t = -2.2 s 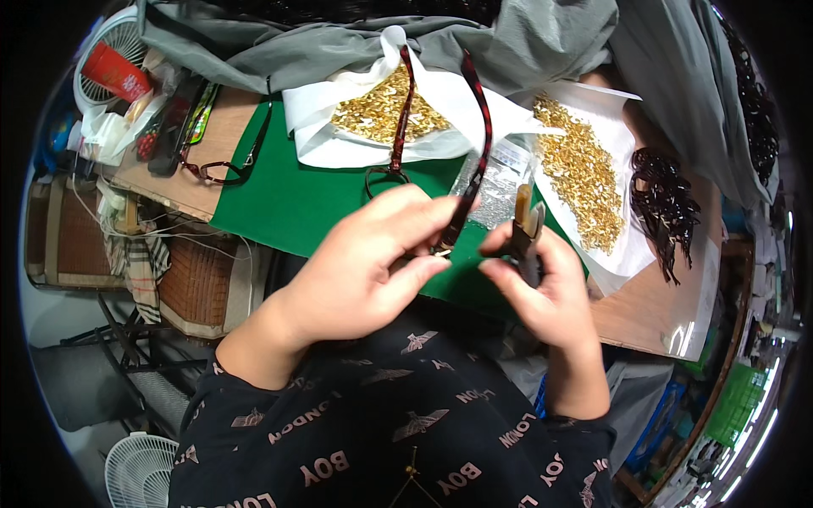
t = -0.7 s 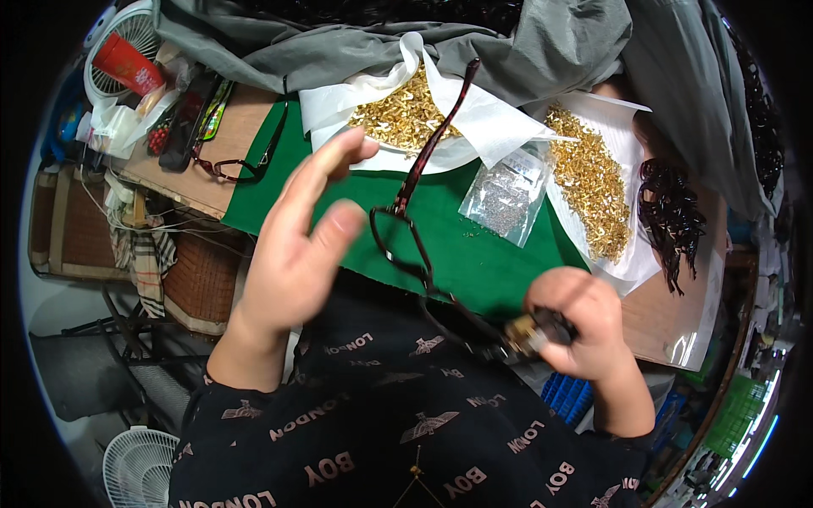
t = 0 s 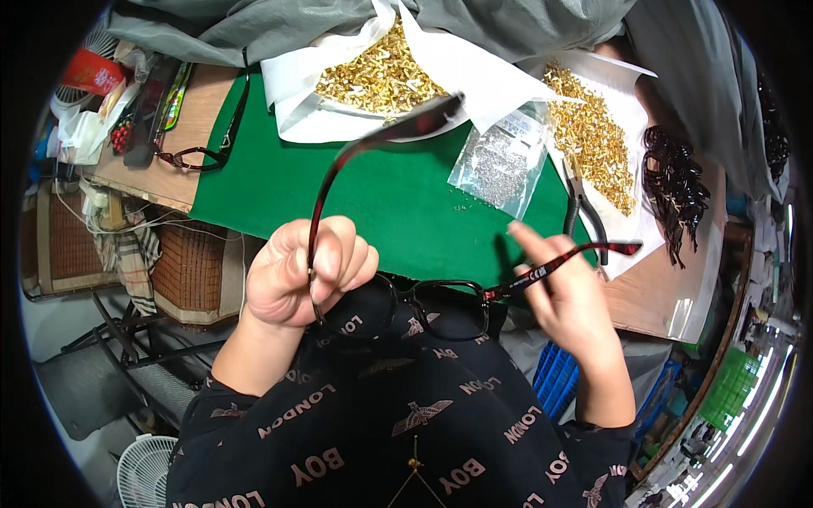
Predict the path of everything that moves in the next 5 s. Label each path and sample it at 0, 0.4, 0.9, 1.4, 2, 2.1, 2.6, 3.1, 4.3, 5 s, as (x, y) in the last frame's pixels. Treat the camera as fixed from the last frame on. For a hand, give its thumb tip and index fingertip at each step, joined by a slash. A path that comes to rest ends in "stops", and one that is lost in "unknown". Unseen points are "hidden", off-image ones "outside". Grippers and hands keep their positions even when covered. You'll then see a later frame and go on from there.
red tortoiseshell eyeglass frame: (404, 295) (402, 300) (373, 258) (408, 261) (381, 233) (381, 232) (391, 234) (351, 238) (375, 228) (396, 238)
teal and red corded electric screwdriver: hidden hidden hidden (535, 278) (437, 257) (438, 258) (426, 265) (481, 248) (429, 256) (444, 274)
left hand: (289, 260)/(324, 283) (287, 270)/(338, 295) (267, 225)/(318, 221) (322, 223)/(380, 186) (358, 210)/(404, 201) (360, 211)/(405, 202) (374, 214)/(420, 206) (389, 240)/(366, 194) (354, 213)/(397, 195) (367, 221)/(411, 201)
right hand: (528, 273)/(521, 231) (498, 284)/(485, 237) (498, 278)/(481, 236) (527, 298)/(513, 244) (419, 274)/(396, 231) (417, 273)/(402, 235) (440, 281)/(428, 245) (469, 249)/(467, 213) (415, 269)/(397, 233) (428, 284)/(407, 233)

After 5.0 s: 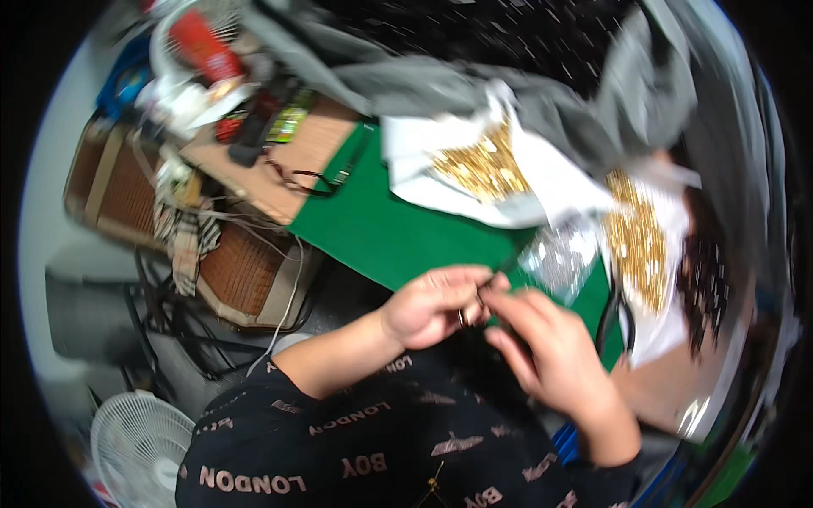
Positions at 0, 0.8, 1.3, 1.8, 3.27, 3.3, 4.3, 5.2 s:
red tortoiseshell eyeglass frame: (480, 298) (330, 183) stops
red tortoiseshell eyeglass frame: hidden hidden hidden hidden (320, 248) (350, 249) (478, 283) (483, 289)
black-handled pliers: (616, 298) (616, 298) (616, 298) (616, 298) (616, 298) (616, 298) (616, 298) (551, 339)
teal and red corded electric screwdriver: (511, 333) (543, 333) (541, 327) (541, 329) (508, 200) (520, 207) (574, 337) hidden
left hand: (462, 280)/(496, 273) (477, 72)/(468, 49) outside outside (325, 295)/(304, 189) (351, 297)/(324, 180) (508, 313)/(517, 273) (491, 332)/(521, 289)
right hand: (495, 339)/(492, 296) (523, 336)/(526, 322) (520, 331)/(523, 318) (523, 331)/(526, 316) (498, 210)/(508, 205) (501, 213)/(511, 208) (543, 324)/(559, 310) (561, 363)/(560, 334)

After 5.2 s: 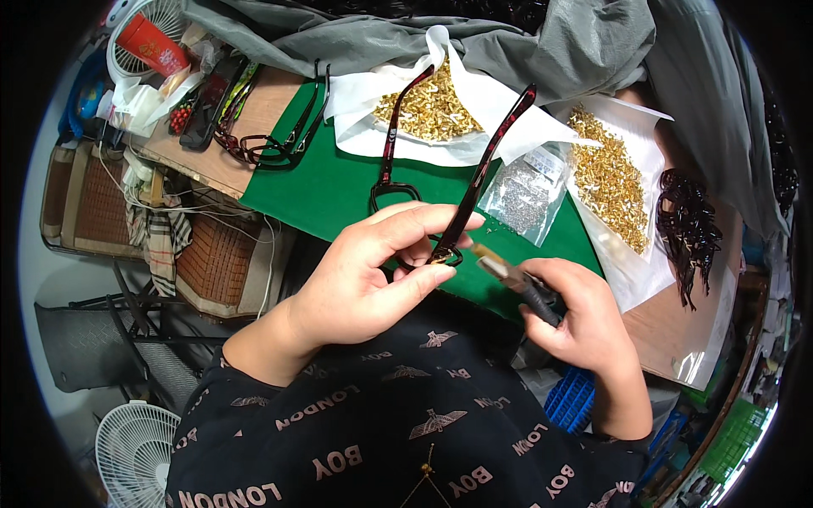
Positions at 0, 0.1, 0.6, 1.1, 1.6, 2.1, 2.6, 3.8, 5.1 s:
red tortoiseshell eyeglass frame: (426, 229) (422, 229) (426, 259) (421, 256) (392, 245) (387, 240) (434, 217) (459, 224) (461, 214)
black-handled pliers: (518, 282) (505, 282) (482, 292) (482, 296) (650, 233) (591, 200) (653, 218) (528, 290) (561, 227)
left hand: (442, 276)/(469, 224) (443, 280)/(472, 226) (453, 312)/(485, 243) (454, 318)/(487, 250) (326, 163)/(363, 152) (448, 278)/(449, 255) (461, 268)/(479, 234) (493, 280)/(523, 218) (479, 263)/(512, 211)
right hand: (535, 308)/(529, 275) (529, 310)/(522, 274) (508, 310)/(517, 280) (504, 310)/(512, 276) (634, 246)/(646, 231) (599, 217)/(605, 210) (634, 214)/(632, 213) (516, 278)/(522, 248) (520, 269)/(530, 233)

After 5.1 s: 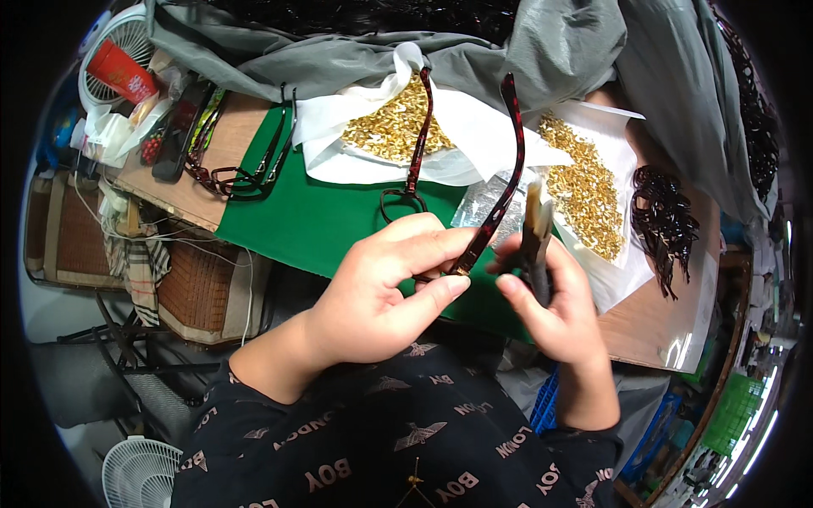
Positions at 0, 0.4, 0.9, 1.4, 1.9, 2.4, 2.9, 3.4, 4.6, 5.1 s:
red tortoiseshell eyeglass frame: (434, 241) (437, 254) (423, 262) (404, 348) (404, 322) (378, 307) (372, 296) (375, 300) (385, 259) (358, 275)
black-handled pliers: (535, 244) (496, 295) (491, 300) (541, 346) (578, 242) stops
teal and red corded electric screwdriver: hidden hidden hidden hidden (502, 275) hidden hidden hidden (425, 279) (504, 294)
left hand: (456, 288)/(486, 235) (446, 309)/(485, 243) (451, 306)/(472, 256) (318, 224)/(363, 199) (302, 274)/(357, 230) (287, 262)/(341, 208) (298, 242)/(338, 222) (306, 236)/(330, 246) (372, 234)/(405, 230) (288, 197)/(317, 188)
right hand: (497, 287)/(505, 251) (504, 319)/(510, 282) (501, 311)/(506, 287) (533, 370)/(536, 333) (492, 283)/(488, 246) (494, 283)/(479, 248) (499, 279)/(480, 247) (498, 282)/(480, 249) (414, 284)/(405, 257) (495, 311)/(499, 269)

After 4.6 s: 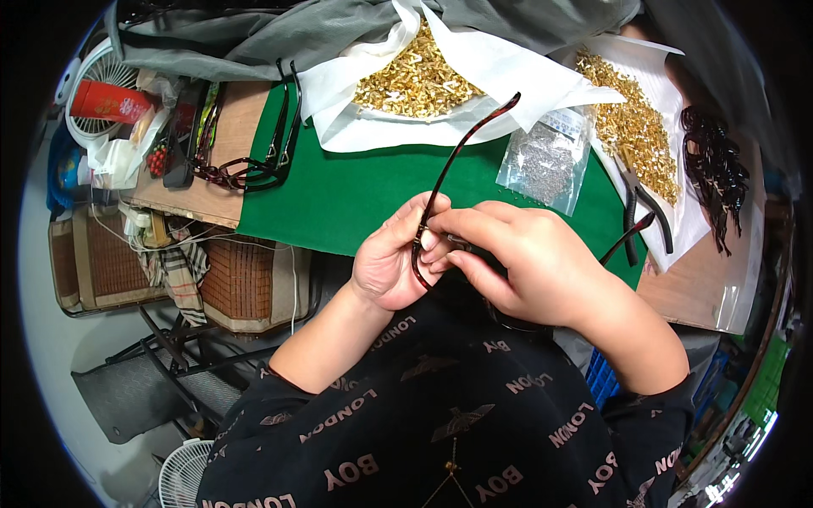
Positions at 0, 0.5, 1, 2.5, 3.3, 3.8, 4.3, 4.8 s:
red tortoiseshell eyeglass frame: (424, 231) (394, 252) (376, 238) (452, 280) (427, 235) (430, 231) (244, 442) (225, 173)
teal and red corded electric screwdriver: (473, 251) (560, 266) (539, 243) (560, 241) (527, 238) (489, 237) (516, 401) (584, 255)
left hand: (406, 205)/(443, 196) (304, 179)/(336, 162) (458, 249)/(459, 227) (352, 212)/(396, 216) (401, 209)/(439, 194) (407, 211)/(449, 195) (414, 396)/(400, 250) (292, 182)/(297, 169)
right hand: (461, 258)/(446, 228) (555, 282)/(557, 233) (527, 231)/(522, 201) (550, 242)/(542, 208) (464, 275)/(444, 239) (465, 266)/(455, 239) (560, 327)/(556, 265) (571, 242)/(570, 211)

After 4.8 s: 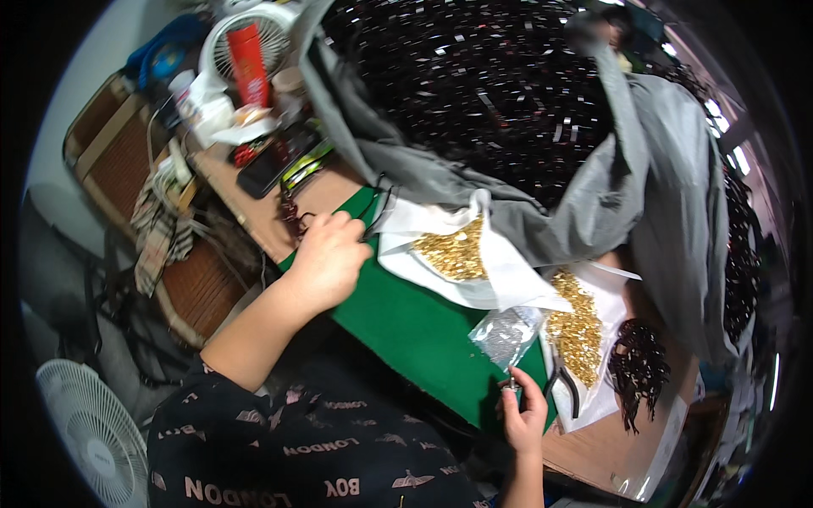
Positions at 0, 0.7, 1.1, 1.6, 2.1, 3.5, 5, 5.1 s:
red tortoiseshell eyeglass frame: hidden (580, 95) (302, 294) (330, 279) (361, 293) (285, 290) (445, 314) (443, 300)
teal and red corded electric screwdriver: (512, 391) (517, 396) (531, 360) (464, 284) (478, 289) (515, 387) stops
left hand: (351, 263)/(358, 257) (571, 61)/(585, 63) (304, 200)/(331, 178) (317, 294)/(298, 192) (357, 322)/(371, 263) (293, 308)/(274, 248) (428, 356)/(451, 331) (424, 350)/(445, 323)
right hand: (503, 393)/(509, 373) (506, 391)/(511, 380) (505, 355)/(509, 352) (457, 280)/(465, 277) (467, 288)/(473, 285) (331, 377)/(334, 374) (528, 380)/(549, 366) (541, 383)/(567, 371)

